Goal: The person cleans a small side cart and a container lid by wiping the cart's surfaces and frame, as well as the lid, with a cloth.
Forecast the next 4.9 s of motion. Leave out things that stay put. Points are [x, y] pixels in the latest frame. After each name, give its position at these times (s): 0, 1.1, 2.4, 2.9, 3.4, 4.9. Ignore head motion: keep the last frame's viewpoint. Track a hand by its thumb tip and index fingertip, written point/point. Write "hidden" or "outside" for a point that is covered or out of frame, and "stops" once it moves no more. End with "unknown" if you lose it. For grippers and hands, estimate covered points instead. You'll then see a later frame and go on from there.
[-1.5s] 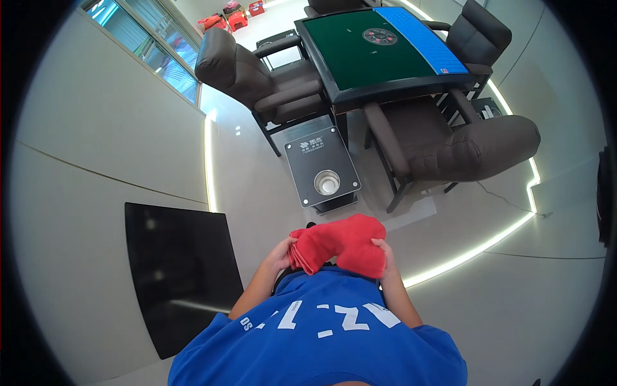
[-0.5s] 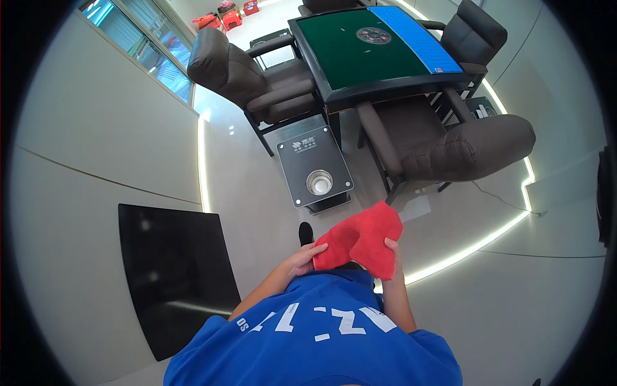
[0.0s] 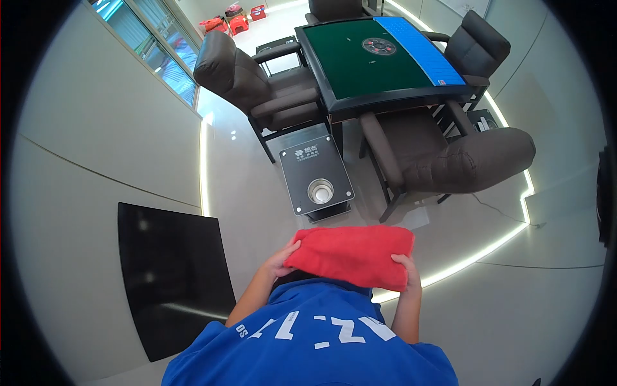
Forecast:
red cloth: [351, 256] [357, 257] [301, 230] [313, 230] [326, 261] [308, 181]
left hand: [299, 241]/[305, 235] [291, 232]/[300, 225] [239, 177]/[252, 170] [252, 201]/[264, 189] [307, 262]/[334, 255] [278, 209]/[280, 212]

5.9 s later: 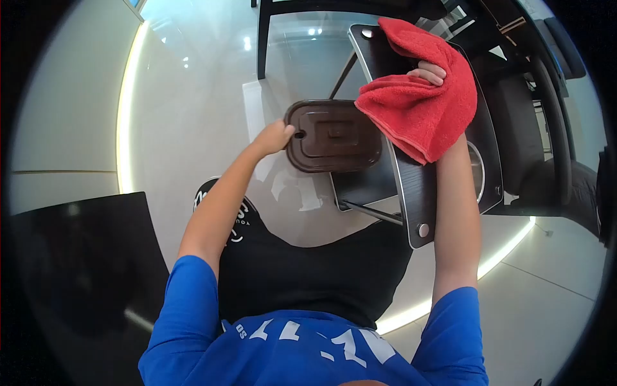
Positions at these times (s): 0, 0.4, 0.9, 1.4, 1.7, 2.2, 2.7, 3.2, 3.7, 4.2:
red cloth: [424, 101] [418, 101] [417, 98] [353, 118] [347, 134] [201, 102] [170, 159] [183, 126] [227, 129] [238, 116]
brown lidded container: [333, 136] [267, 134] [268, 144] [319, 160] stops
left hand: [291, 128]/[286, 135] [224, 143]/[227, 147] [230, 149]/[233, 151] [318, 201]/[350, 155] [301, 121]/[310, 103] [136, 106]/[163, 79] [156, 148]/[166, 132] [192, 133]/[188, 125] [225, 143]/[225, 143] [250, 129]/[249, 128]
right hand: [435, 66]/[445, 78] [433, 68]/[443, 82] [434, 57]/[442, 71] [382, 106]/[356, 120] [359, 109]/[339, 119] [384, 49]/[329, 61] [376, 55]/[320, 75] [376, 58]/[318, 79] [372, 54]/[313, 79] [373, 49]/[315, 72]

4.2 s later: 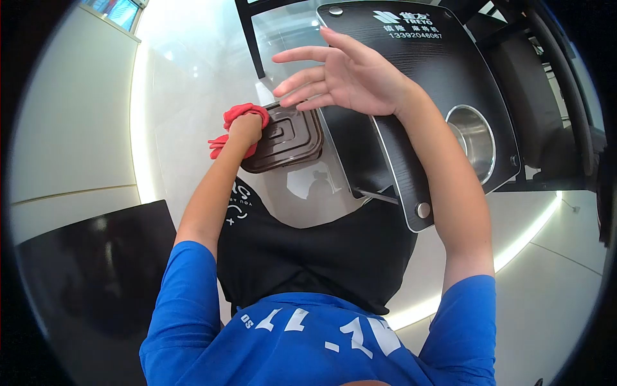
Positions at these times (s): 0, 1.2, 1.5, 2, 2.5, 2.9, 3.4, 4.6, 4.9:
red cloth: [241, 118] [233, 142] [239, 135] [290, 115] [303, 138] [300, 146] [259, 151] [301, 140] [283, 147]
brown lidded container: [282, 136] [279, 147] [281, 150] [292, 159] [271, 144] [272, 147] [293, 148] [264, 148] [274, 178]
left hand: [254, 128]/[253, 127] [242, 139]/[236, 139] [252, 147]/[250, 147] [299, 133]/[296, 132] [303, 167]/[301, 164] [303, 178]/[301, 175] [248, 171]/[247, 169] [289, 162]/[290, 158] [254, 157]/[258, 151]
right hand: [321, 29]/[277, 65] [316, 150]/[327, 134] [312, 157]/[322, 142] [314, 155]/[323, 141] [327, 148]/[305, 158] [326, 146]/[316, 147] [324, 147]/[316, 149] [309, 155]/[307, 161] [302, 160]/[300, 162]

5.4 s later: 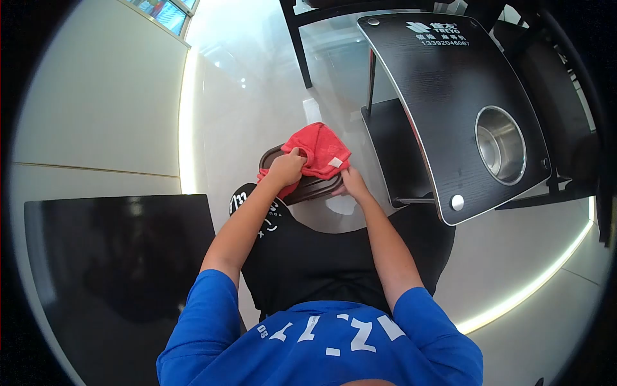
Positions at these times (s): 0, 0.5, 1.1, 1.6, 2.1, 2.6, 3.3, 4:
red cloth: [316, 152] [317, 157] [299, 168] [297, 158] [311, 156] [327, 173] [343, 168] [370, 165]
brown lidded container: [307, 183] [312, 191] [329, 170] [330, 169] [336, 175] [287, 177] [287, 177] [301, 167]
left hand: [296, 169]/[300, 165] [298, 181]/[301, 177] [280, 182]/[282, 175] [284, 163]/[286, 159] [300, 165]/[303, 161] [321, 157]/[329, 148] [344, 163]/[348, 156] [285, 146]/[278, 140]
right hand: [342, 162]/[337, 166] [343, 167]/[337, 164] [341, 162]/[335, 161] [341, 164]/[337, 167] [341, 166]/[336, 168] [344, 170]/[338, 173] [366, 150]/[345, 146] [395, 142]/[383, 140]

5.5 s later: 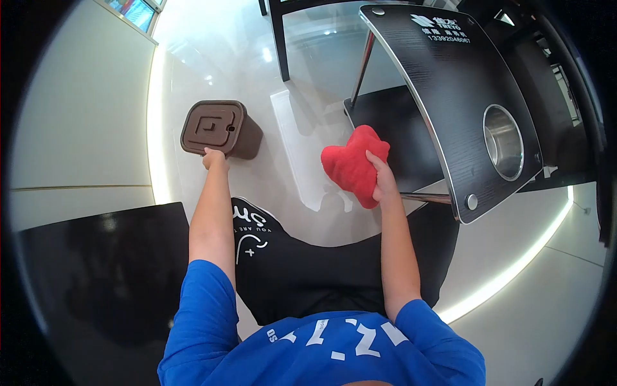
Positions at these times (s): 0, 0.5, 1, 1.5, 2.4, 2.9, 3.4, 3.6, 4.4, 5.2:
red cloth: [354, 164] [344, 177] [356, 241] [375, 245] [333, 249] [463, 168] [438, 107] [403, 147] [351, 117] [407, 185]
black side cart with cup holder: [458, 106] [458, 106] [458, 106] [440, 108] [431, 124] [395, 112] [400, 116] [403, 110] [364, 65] [411, 94]
left hand: [205, 148]/[212, 156] [211, 112]/[187, 118] [408, 211]/[419, 166] [422, 213]/[420, 208] [409, 129]/[385, 156] [371, 92]/[353, 116] [361, 58]/[342, 37] [356, 53]/[327, 31] [346, 53]/[318, 31] [355, 54]/[333, 27]
right hand: [369, 151]/[363, 144] [351, 171]/[346, 164] [345, 234]/[355, 224] [358, 239]/[365, 232] [338, 266]/[338, 257] [493, 175]/[482, 153] [435, 139]/[432, 119] [403, 173]/[386, 154] [339, 149]/[318, 142] [427, 200]/[397, 189]

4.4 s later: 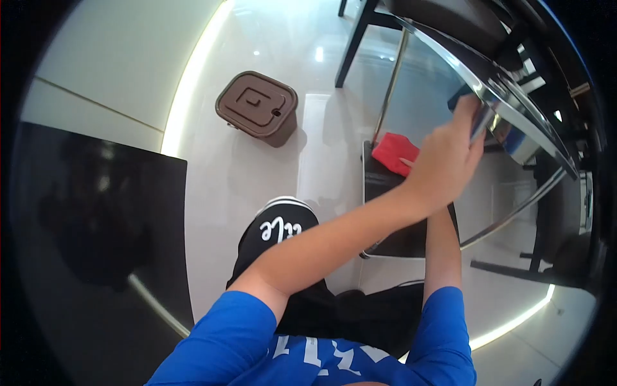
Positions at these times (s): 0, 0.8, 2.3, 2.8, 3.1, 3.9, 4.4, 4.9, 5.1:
red cloth: [397, 154] [429, 238] [402, 160] [378, 202] [391, 220] [522, 351] [576, 191] [454, 132] [479, 144]
black side cart with cup holder: [453, 125] [479, 169] [456, 146] [460, 142] [465, 157] [509, 181] [490, 179] [473, 195] [462, 203]
left hand: [481, 130]/[470, 97] [485, 134]/[480, 100] [476, 137]/[476, 104] [485, 147]/[488, 111] [496, 193]/[498, 165] [471, 265]/[491, 256] [422, 209]/[446, 194] [430, 193]/[442, 181] [429, 146]/[433, 142]
right hand: [374, 179]/[357, 165] [441, 258]/[420, 239] [407, 208]/[396, 188] [382, 235]/[381, 207] [411, 253]/[409, 229] [543, 363]/[549, 346] [582, 202]/[587, 184] [461, 186]/[428, 145] [480, 201]/[469, 148]

